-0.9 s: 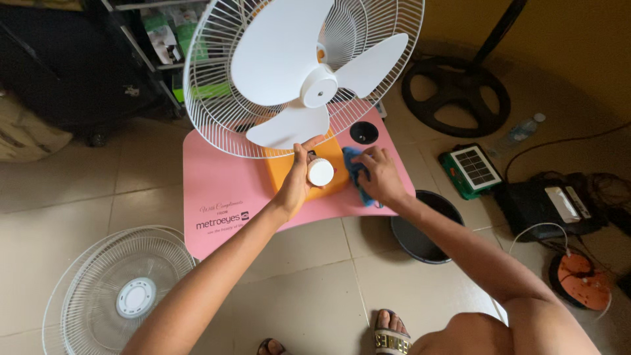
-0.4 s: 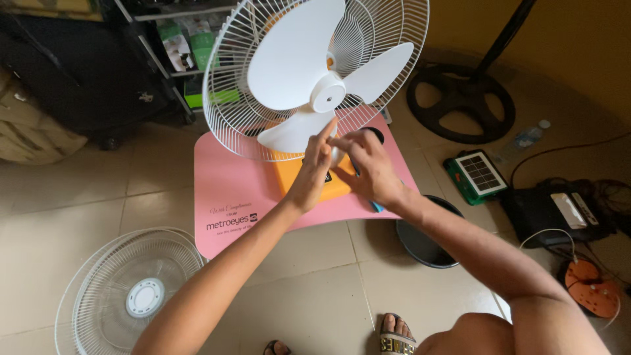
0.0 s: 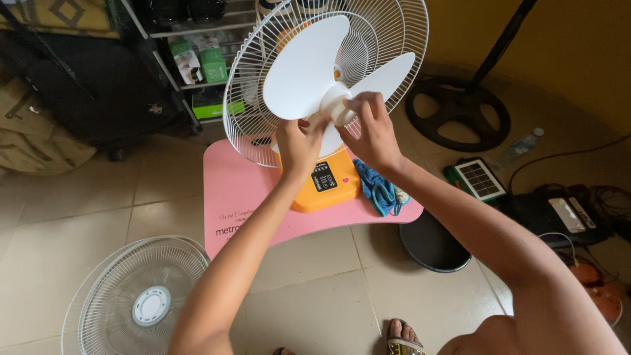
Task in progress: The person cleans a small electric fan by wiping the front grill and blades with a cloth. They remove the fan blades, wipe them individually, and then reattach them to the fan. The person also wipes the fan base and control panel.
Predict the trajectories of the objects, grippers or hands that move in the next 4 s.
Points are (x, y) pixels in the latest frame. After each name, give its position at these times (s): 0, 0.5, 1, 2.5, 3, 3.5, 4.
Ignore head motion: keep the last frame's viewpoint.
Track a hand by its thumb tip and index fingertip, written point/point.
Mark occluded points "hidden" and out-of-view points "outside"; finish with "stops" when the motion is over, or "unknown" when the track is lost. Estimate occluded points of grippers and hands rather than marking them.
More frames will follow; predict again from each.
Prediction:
white round fan blade cap: (341, 111) (357, 117) (356, 117) (331, 113) (341, 108) (336, 107) (336, 104)
left hand: (330, 119)/(311, 105) (333, 114)/(327, 99) (333, 108)/(325, 92) (323, 118)/(320, 98) (324, 122)/(319, 99) (337, 122)/(321, 92) (330, 116)/(322, 101)
right hand: (340, 128)/(348, 100) (352, 108)/(346, 104) (343, 109)/(341, 111) (330, 131)/(324, 108) (338, 125)/(350, 98) (343, 122)/(339, 102) (341, 124)/(339, 103)

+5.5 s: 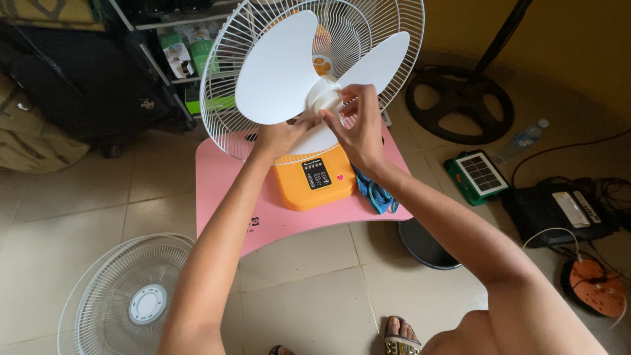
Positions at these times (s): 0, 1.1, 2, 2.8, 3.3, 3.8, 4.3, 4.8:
white round fan blade cap: (328, 104) (348, 172) stops
left hand: (320, 123)/(308, 101) (300, 133)/(286, 121) (284, 152)/(284, 106) outside/(267, 13) (266, 1)/(280, 23) (265, 1)/(269, 23) unknown
right hand: (324, 117)/(345, 94) (340, 182)/(339, 167) (335, 114)/(343, 105) (319, 106)/(337, 97) (310, 105)/(342, 87) (309, 100)/(340, 84) (358, 125)/(360, 117) (346, 188)/(334, 168)

